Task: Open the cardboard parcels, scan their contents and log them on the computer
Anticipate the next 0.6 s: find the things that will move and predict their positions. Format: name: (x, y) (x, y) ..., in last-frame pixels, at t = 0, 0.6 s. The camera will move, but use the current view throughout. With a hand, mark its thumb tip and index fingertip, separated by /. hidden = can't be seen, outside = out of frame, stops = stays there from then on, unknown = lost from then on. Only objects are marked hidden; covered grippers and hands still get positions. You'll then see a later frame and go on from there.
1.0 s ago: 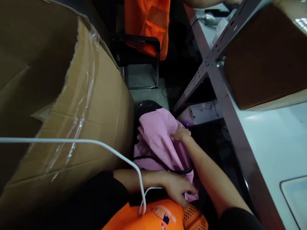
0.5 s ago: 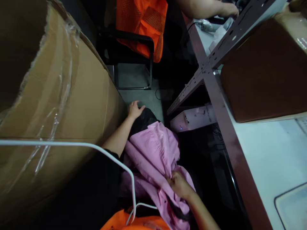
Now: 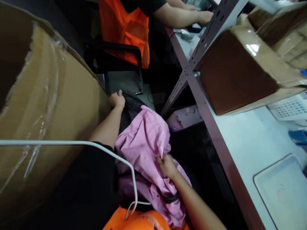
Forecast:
pink and black fabric bag: (146, 147) (144, 129)
left hand: (120, 91)/(119, 95) (174, 151)/(163, 156)
right hand: (155, 154)/(156, 162) (178, 133)/(172, 140)

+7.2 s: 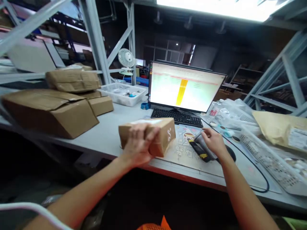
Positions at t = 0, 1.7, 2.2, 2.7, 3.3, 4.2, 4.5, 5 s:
brown cardboard parcel printed 'beauty': (149, 135) (164, 145) (164, 145) (164, 145) (159, 150) (149, 128) (153, 132) (154, 131)
grey barcode scanner: (204, 144) hidden hidden (203, 135) hidden hidden hidden (207, 144)
black and yellow utility knife: (199, 151) (199, 151) (199, 151) (199, 151) (199, 151) (199, 151) (199, 151) (190, 138)

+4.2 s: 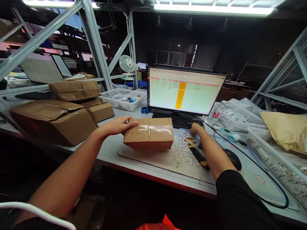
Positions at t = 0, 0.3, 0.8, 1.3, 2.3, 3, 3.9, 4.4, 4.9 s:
brown cardboard parcel printed 'beauty': (149, 134) (153, 136) (154, 136) (155, 137) (145, 130) (146, 136) (151, 136) (154, 141) (155, 137)
black and yellow utility knife: (198, 155) (200, 158) (190, 144) (184, 140) (188, 145) (175, 138) (168, 122) (145, 114) (177, 123)
left hand: (141, 123)/(134, 127) (145, 120)/(142, 121) (146, 120)/(146, 119) (145, 119)/(145, 119) (140, 116)/(137, 114) (141, 120)/(143, 118) (114, 126)/(133, 118) (128, 138)/(136, 124) (128, 137)/(135, 125)
right hand: (187, 128)/(190, 126) (186, 140)/(188, 137) (186, 133)/(181, 133) (176, 129)/(175, 134) (177, 134)/(178, 133) (164, 129)/(164, 129) (165, 124)/(164, 119) (130, 120)/(132, 121) (159, 129)/(158, 132)

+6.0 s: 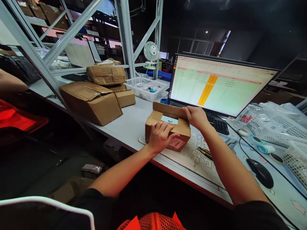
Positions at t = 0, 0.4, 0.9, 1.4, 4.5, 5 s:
brown cardboard parcel printed 'beauty': (169, 128) (168, 132) (166, 131) (170, 122) hidden hidden
grey barcode scanner: (231, 145) (231, 145) (231, 145) (231, 145) (230, 149) (251, 150)
pink and pale blue beauty product box: (169, 120) (169, 120) (171, 123) (160, 118) (167, 127) (180, 149)
left hand: (178, 133)/(173, 127) (177, 113)/(172, 116) (166, 129)/(172, 118) (165, 125)/(163, 113) (164, 139)/(160, 129) (170, 139)/(174, 134)
right hand: (182, 108)/(183, 114) (178, 109)/(180, 116) (179, 109)/(179, 115) (211, 127)/(199, 114) (227, 156)/(233, 152) (254, 153)/(264, 153)

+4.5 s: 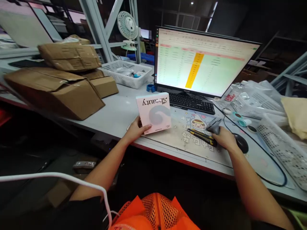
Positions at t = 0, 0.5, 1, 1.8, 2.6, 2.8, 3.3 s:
grey barcode scanner: (215, 127) (232, 124) (217, 138) (222, 131) stops
pink and pale blue beauty product box: (154, 113) (169, 132) (171, 129) (160, 121) stops
left hand: (152, 125)/(147, 116) (159, 124)/(162, 119) (155, 124)/(163, 117) (156, 125)/(153, 119) stops
right hand: (213, 133)/(218, 129) (234, 127)/(242, 125) (215, 149)/(214, 146) (216, 121)/(221, 122) (196, 103)/(194, 103) (192, 98)/(185, 85) (221, 183)/(214, 173)

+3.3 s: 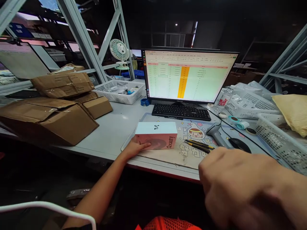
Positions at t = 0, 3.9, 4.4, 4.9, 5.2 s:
small cardboard parcel with yellow sticker: hidden (159, 135) (157, 129) (162, 126) (162, 125)
left hand: (152, 143)/(150, 137) (148, 122)/(152, 130) (148, 121)/(149, 122) unknown
right hand: (218, 222)/(203, 217) (194, 147)/(193, 139) (172, 137)/(173, 120) (167, 140)/(176, 124) (166, 139)/(175, 123)

